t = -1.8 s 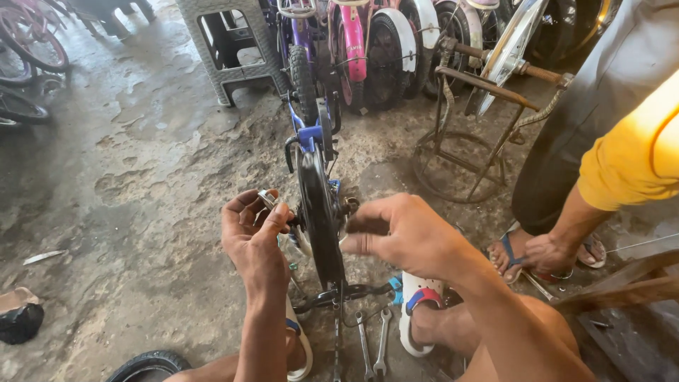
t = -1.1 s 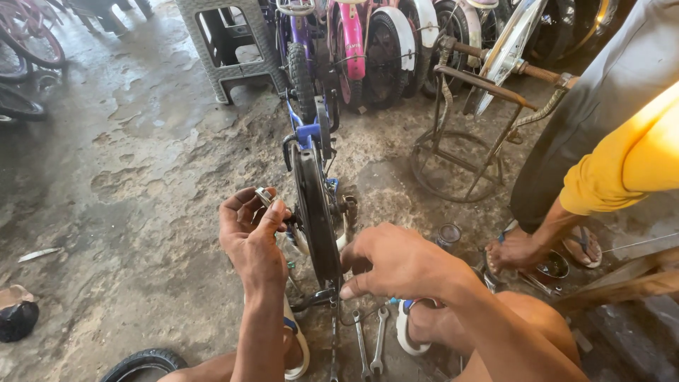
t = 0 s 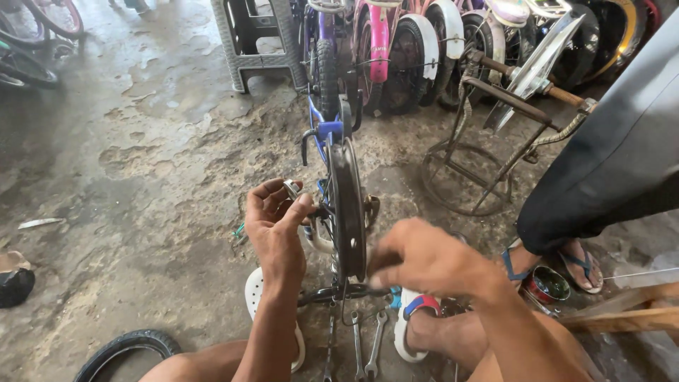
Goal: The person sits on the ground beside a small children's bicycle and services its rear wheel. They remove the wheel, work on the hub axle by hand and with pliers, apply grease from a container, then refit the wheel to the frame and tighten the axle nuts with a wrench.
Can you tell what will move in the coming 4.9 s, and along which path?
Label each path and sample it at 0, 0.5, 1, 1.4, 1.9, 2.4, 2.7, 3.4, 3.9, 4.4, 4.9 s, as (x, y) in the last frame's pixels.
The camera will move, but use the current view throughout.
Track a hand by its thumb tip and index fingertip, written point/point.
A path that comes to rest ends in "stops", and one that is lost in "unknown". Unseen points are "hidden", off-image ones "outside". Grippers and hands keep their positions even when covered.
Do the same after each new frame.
right hand: (372, 273)/(367, 258) (361, 280)/(363, 257) (361, 276)/(361, 257) (360, 293)/(357, 267) (364, 276)/(358, 257) (354, 284)/(363, 268) (348, 272)/(358, 257) (351, 267)/(353, 246) (363, 286)/(365, 263) (352, 284)/(359, 264) (363, 261)/(365, 251)

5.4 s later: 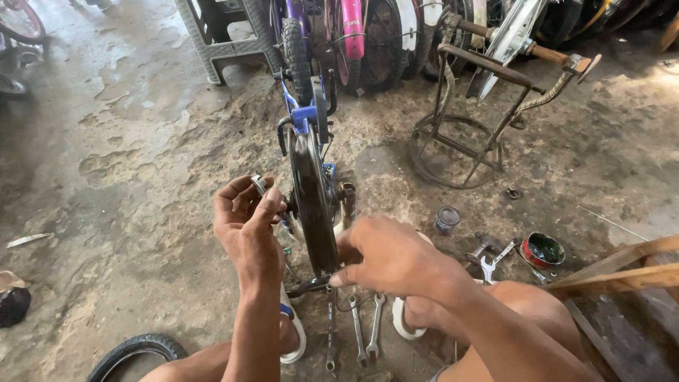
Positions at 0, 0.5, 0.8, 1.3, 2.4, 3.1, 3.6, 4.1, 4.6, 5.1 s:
small black spoked wheel rim: (313, 204) (311, 203) (311, 204) (301, 209) (314, 194) (303, 200) (306, 200) (308, 197) (324, 194) (332, 195)
round silver spoke wrench: (259, 185) (257, 185) (256, 183) (247, 196) (286, 162) (257, 162) (255, 163) (254, 162) (263, 163) (263, 163)
left hand: (269, 191)/(249, 179) (268, 192)/(248, 180) (267, 191)/(248, 179) (280, 193)/(256, 177) (320, 169)/(295, 144) (286, 156)/(291, 149) (285, 161)/(290, 155) (283, 160)/(290, 156) (288, 165)/(295, 159) (287, 165)/(295, 161)
right hand: (337, 281)/(339, 257) (328, 264)/(328, 245) (322, 243)/(330, 238) (314, 227)/(315, 157) (335, 134)/(327, 127) (336, 139)/(332, 146) (360, 123)/(346, 139) (365, 146)/(349, 141) (346, 143)/(341, 143) (336, 146)/(341, 138)

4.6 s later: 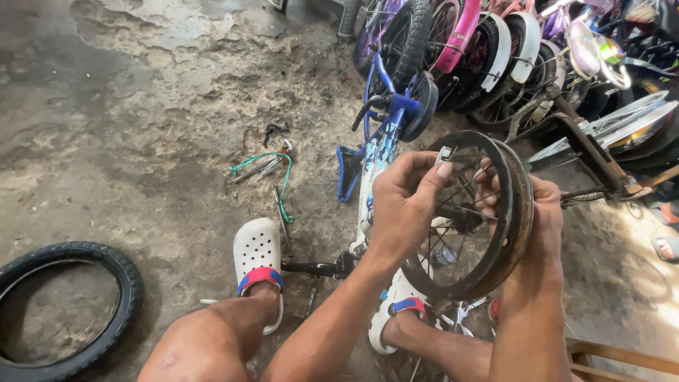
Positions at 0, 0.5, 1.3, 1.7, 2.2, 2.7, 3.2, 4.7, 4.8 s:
small black spoked wheel rim: (465, 215) (467, 218) (469, 218) (467, 218) (466, 213) (447, 210) (457, 221) (415, 214) (425, 216)
round silver spoke wrench: (443, 156) (440, 156) (440, 155) (438, 155) (346, 148) (324, 278) (309, 363) stops
left hand: (446, 167)/(446, 161) (446, 166)/(448, 165) (444, 165)/(446, 164) (441, 166)/(443, 165) (359, 158)/(352, 155) (312, 287)/(303, 272) (497, 248)/(463, 257) (320, 341)/(310, 333) (320, 341)/(311, 333)
right hand: (507, 176)/(499, 172) (487, 171)/(494, 166) (509, 176)/(495, 165) (496, 170)/(488, 160) (548, 173)/(534, 171) (526, 219)/(520, 219) (469, 261)/(474, 229) (433, 312)/(417, 279) (423, 326)/(421, 295)

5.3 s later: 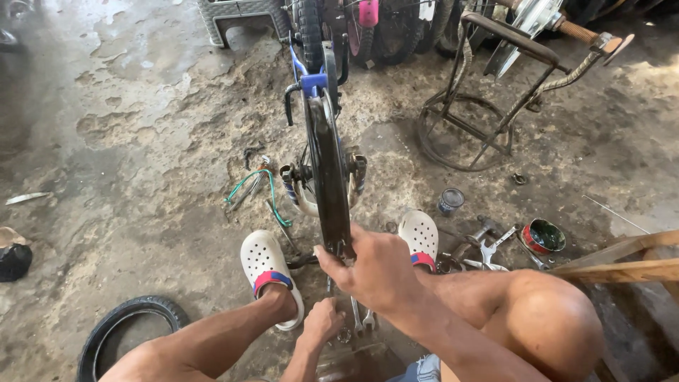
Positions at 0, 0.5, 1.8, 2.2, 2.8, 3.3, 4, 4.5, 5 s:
small black spoked wheel rim: (328, 173) (334, 171) (349, 169) (349, 167) (324, 159) (311, 173) (308, 170) (296, 172) (302, 175)
left hand: (344, 313)/(336, 307) (345, 310)/(337, 307) (348, 315)/(349, 311) (350, 312)/(348, 310) (350, 321)/(345, 314) (321, 271)/(336, 269) (327, 271)/(350, 268) (318, 285)/(334, 276) (329, 276)/(351, 265)
right hand: (317, 249)/(332, 234) (321, 256)/(337, 252) (352, 256)/(352, 239) (362, 259)/(366, 239) (352, 234)/(357, 222) (341, 255)/(352, 246) (340, 245)/(348, 237) (336, 269)/(350, 252) (334, 273)/(348, 253)

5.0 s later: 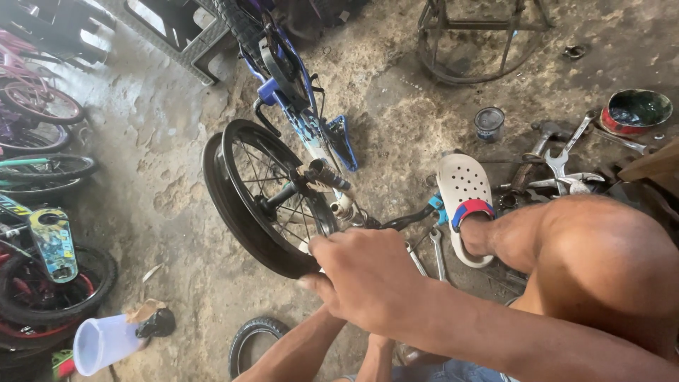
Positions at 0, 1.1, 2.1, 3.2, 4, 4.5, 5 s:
small black spoked wheel rim: (269, 198) (278, 195) (289, 196) stops
red and black handled pliers: hidden hidden hidden (659, 256) (632, 270) outside (467, 263)
left hand: (344, 273)/(360, 255) (332, 256)/(342, 243) (397, 284)/(392, 279) (441, 241)/(441, 240) (475, 237)/(473, 237) (349, 286)/(351, 291) (312, 293)/(315, 275)
right hand: (317, 288)/(328, 261) (333, 278)/(343, 257) outside (674, 279)/outside (618, 276)/(641, 286) outside (205, 124)/(163, 183)

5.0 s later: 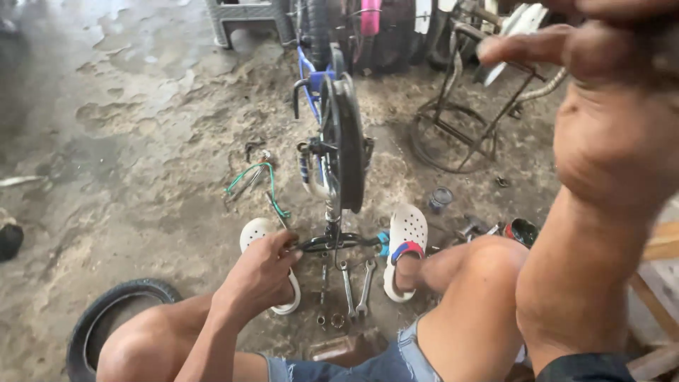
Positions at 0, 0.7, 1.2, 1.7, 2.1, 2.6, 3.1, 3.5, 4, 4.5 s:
small black spoked wheel rim: (344, 143) (344, 143) (344, 143) (305, 141) (308, 140) stops
red and black handled pliers: (498, 227) (258, 157) (207, 192) (276, 214) (285, 217) (290, 219) (292, 220) (293, 223) (332, 270) (330, 260)
left hand: (288, 271)/(294, 255) (253, 264)/(257, 197) (248, 234)/(244, 184) (299, 251)/(302, 236) (305, 252)/(309, 240) (308, 254)/(312, 246) (310, 254)/(317, 245) (313, 259)/(320, 251) (340, 320)/(353, 291) (337, 309)/(346, 276)
right hand: (587, 17)/(569, 28) (284, 214)/(291, 209) (340, 143)/(319, 146) (317, 156)/(321, 156) (333, 191)/(325, 179) (325, 145)/(328, 146) (334, 169)/(336, 171) (331, 165)/(330, 162) (333, 167)/(330, 164) (332, 172)/(329, 166)

